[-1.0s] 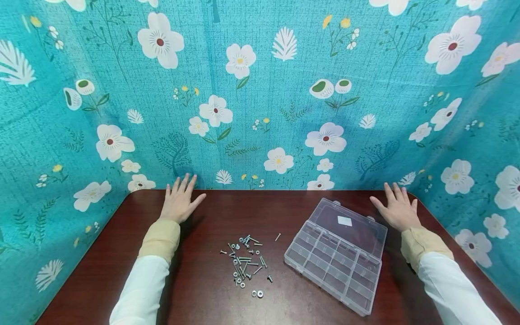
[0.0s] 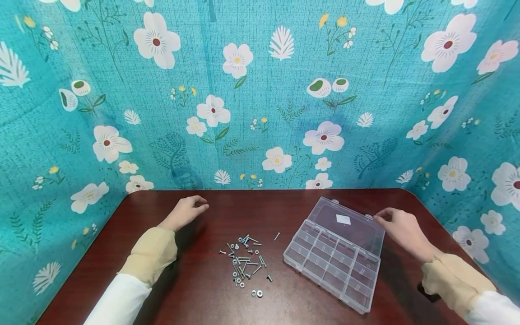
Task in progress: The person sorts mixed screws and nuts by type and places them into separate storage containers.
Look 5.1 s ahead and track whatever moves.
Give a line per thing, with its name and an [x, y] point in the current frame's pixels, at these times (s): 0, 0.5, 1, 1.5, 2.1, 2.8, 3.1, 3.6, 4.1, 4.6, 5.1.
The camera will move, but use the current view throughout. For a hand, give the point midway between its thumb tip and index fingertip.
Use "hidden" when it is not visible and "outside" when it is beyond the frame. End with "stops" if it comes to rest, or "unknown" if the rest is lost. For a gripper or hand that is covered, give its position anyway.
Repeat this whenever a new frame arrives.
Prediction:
short silver screw: [246, 246] [246, 246] [246, 246] [246, 246] [246, 246] [248, 246] [248, 246] [250, 246] [250, 247] [269, 241] [291, 231]
left hand: [210, 204] [219, 213] [228, 217] [238, 225] [251, 238] [254, 247] [253, 248] [250, 247] [251, 249] [273, 242] [295, 233]
right hand: [380, 218] [381, 234] [387, 251] [388, 264] [383, 269] stops

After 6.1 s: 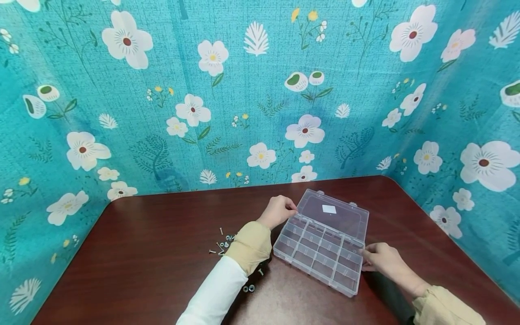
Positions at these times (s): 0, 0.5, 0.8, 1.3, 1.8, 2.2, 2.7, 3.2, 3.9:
short silver screw: [240, 248] [240, 248] [240, 248] [240, 248] [240, 248] [241, 249] [243, 249] [251, 247] [277, 231]
left hand: [301, 213] [296, 214] [290, 224] [275, 231] [259, 240] [250, 248] [246, 251] [255, 246] [280, 232]

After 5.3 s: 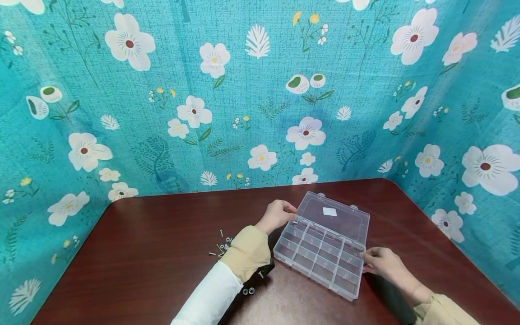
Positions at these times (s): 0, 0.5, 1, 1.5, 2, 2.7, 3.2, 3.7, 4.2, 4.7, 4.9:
short silver screw: [296, 215] [300, 226] stops
short silver screw: [261, 274] [261, 274] [261, 274] [261, 274] [261, 274] [267, 272] [282, 251] [290, 227] [293, 213] [295, 211] [298, 233]
left hand: [301, 216] [297, 224] [285, 239] [273, 259] [264, 277] [270, 274] [284, 254] [295, 229] [297, 215] stops

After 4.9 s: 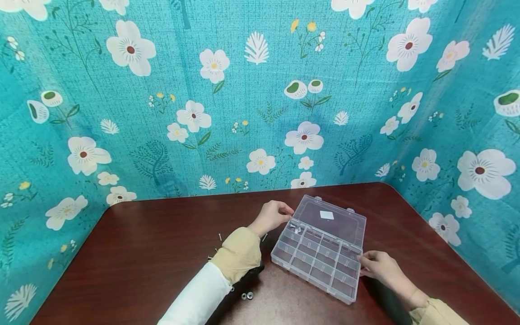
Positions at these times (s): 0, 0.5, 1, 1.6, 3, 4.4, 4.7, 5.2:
short silver screw: hidden hidden hidden hidden [256, 272] [298, 220] [301, 232] [301, 232]
left hand: [296, 217] [293, 233] [277, 251] [257, 272] [260, 275] [301, 220] [302, 220] [291, 231]

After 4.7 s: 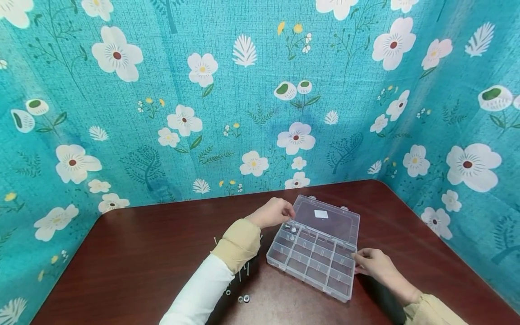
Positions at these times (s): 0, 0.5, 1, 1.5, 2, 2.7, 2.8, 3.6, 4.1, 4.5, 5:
short silver screw: hidden hidden hidden hidden hidden [233, 242] [233, 242] [247, 233] [266, 227] [278, 227] [288, 223]
left hand: [296, 220] [285, 232] [266, 237] [249, 239] [237, 243] [236, 247] [237, 246] [252, 232] [270, 228] [281, 228] [291, 224]

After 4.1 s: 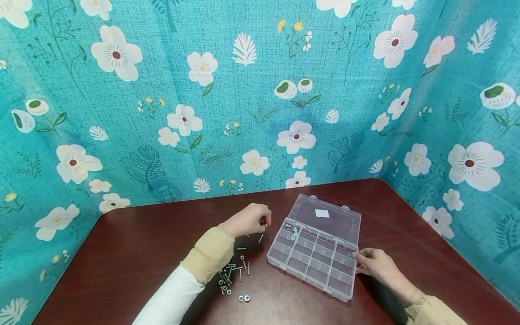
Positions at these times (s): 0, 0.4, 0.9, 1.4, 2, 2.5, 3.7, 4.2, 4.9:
short silver screw: [266, 227] [279, 227] [289, 223] [289, 224] [288, 229] stops
short silver screw: hidden hidden hidden hidden hidden hidden [223, 255] [228, 252] [249, 239]
left hand: [271, 227] [282, 228] [292, 224] [291, 225] [274, 236] [258, 240] [227, 256] [233, 252] [254, 240]

